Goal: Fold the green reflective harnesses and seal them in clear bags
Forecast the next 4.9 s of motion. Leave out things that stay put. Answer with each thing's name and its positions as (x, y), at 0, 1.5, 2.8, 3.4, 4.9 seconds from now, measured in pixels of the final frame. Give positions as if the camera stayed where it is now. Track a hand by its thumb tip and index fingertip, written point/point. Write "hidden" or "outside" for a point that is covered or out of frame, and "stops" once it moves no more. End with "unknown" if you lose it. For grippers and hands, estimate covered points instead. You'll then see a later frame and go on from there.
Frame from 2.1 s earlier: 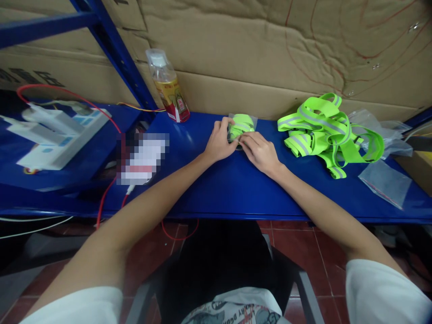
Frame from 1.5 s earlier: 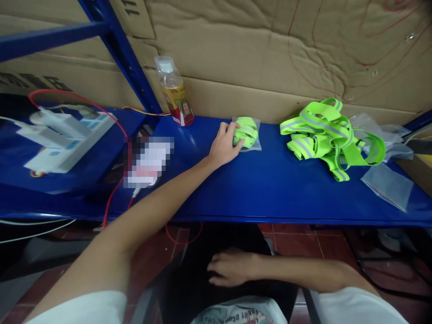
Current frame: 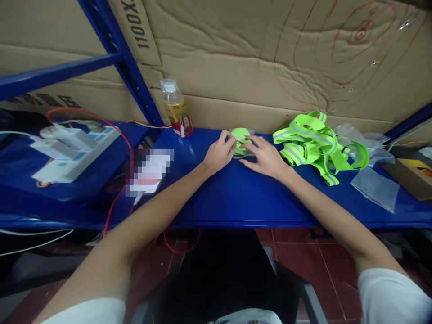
left hand: (232, 150)/(235, 148) (240, 157)/(238, 160) (235, 156)/(234, 158) (231, 156)/(233, 158) (231, 155)/(233, 158)
right hand: (242, 161)/(241, 151) (245, 156)/(244, 158) stops

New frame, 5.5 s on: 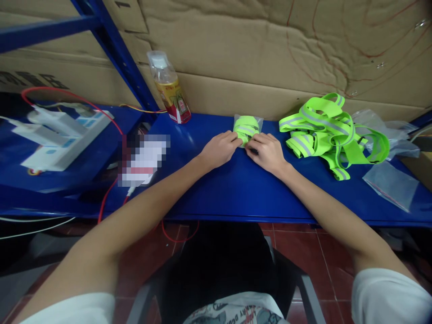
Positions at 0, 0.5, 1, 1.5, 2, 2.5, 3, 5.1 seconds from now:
folded green harness in clear bag: (247, 129) (247, 129) (246, 128) (246, 130) (245, 130) (244, 128) (244, 129) (222, 120)
left hand: (236, 146)/(238, 147) (238, 146)/(238, 147) (242, 146)/(241, 147) (237, 145)/(238, 145) (229, 142)/(234, 146) (229, 143)/(233, 145) (240, 148)/(237, 149) (227, 139)/(230, 136)
right hand: (247, 146)/(247, 151) (248, 148)/(248, 150) (247, 146)/(246, 149) (249, 146)/(245, 148) (256, 145)/(251, 145) (256, 145)/(253, 146) (250, 146)/(247, 148) unknown

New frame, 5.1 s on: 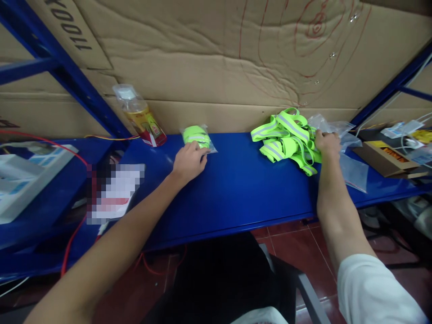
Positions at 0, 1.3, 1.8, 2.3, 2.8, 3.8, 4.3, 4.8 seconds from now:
empty clear zip bag: hidden (227, 166) (234, 157) (191, 126) (182, 138) stops
green reflective harness: (286, 138) (286, 138) (286, 138) (287, 137) (281, 141) (243, 151) (259, 159) (265, 152)
left hand: (206, 156)/(209, 152) (210, 145)/(218, 160) (233, 172)/(226, 152) (199, 145)/(201, 137) (230, 163)/(227, 140) (202, 144)/(178, 121) (240, 181)/(231, 170) (229, 162)/(220, 168)

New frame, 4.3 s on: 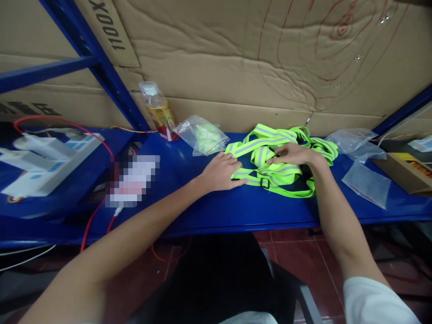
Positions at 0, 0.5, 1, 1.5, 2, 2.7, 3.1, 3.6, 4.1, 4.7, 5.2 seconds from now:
green reflective harness: (268, 160) (275, 153) (275, 153) (260, 153) (249, 169) (244, 174) (233, 188) (225, 195) (222, 202) (219, 200) (228, 196)
left hand: (247, 181)/(239, 169) (237, 161)/(228, 166) (235, 164)/(225, 171) (232, 157)/(217, 164) (236, 161)/(225, 163) (224, 155)/(214, 162) (236, 158)/(226, 167) (233, 168)/(236, 162) (235, 172)/(240, 157) (234, 154)/(239, 152) (245, 174)/(242, 170)

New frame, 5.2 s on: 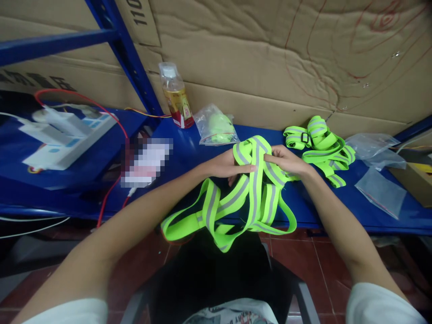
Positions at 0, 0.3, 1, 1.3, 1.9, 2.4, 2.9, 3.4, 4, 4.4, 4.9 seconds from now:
green reflective harness: (242, 189) (238, 181) (245, 170) (255, 182) (245, 163) (248, 164) (242, 167) (248, 163) (249, 164) (249, 169) (255, 165)
left hand: (259, 169)/(255, 165) (245, 141)/(244, 142) (246, 156)/(246, 145) (249, 171)/(251, 165) (227, 125)/(226, 117) (207, 108)/(208, 109) (203, 99)/(200, 105) (195, 95)/(190, 109) (209, 106)/(197, 105) (223, 122)/(202, 108) (223, 126)/(205, 109)
right hand: (257, 159)/(262, 163) (265, 157)/(256, 149) (271, 149)/(280, 147) (269, 153)/(281, 158) (278, 146)/(285, 138) (279, 141)/(307, 145) (295, 138)/(308, 145) (302, 139)/(314, 139) (307, 128)/(312, 134) (296, 135)/(310, 131) (306, 124)/(318, 124)

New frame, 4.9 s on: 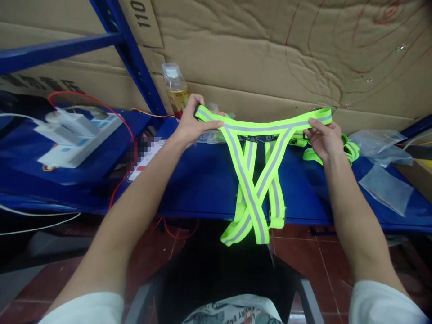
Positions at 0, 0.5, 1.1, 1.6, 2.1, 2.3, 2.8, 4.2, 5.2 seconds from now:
green reflective harness: (257, 162) (257, 161) (253, 164) (273, 177) (264, 183) (261, 182) (240, 175) (264, 186) (247, 158)
left hand: (225, 124)/(206, 107) (218, 120)/(205, 105) (223, 116)/(212, 107) (264, 158)/(262, 134) (265, 161)/(263, 142) (262, 147)/(256, 144) (248, 114)/(259, 134) (230, 129)/(230, 130) (211, 96)/(217, 101)
right hand: (307, 121)/(320, 120) (300, 118)/(305, 124) (302, 115)/(306, 123) (297, 124)/(299, 128) (259, 144)/(263, 146) (267, 149)/(251, 145) (271, 149)/(246, 154) (390, 186)/(355, 167) (310, 112)/(301, 116)

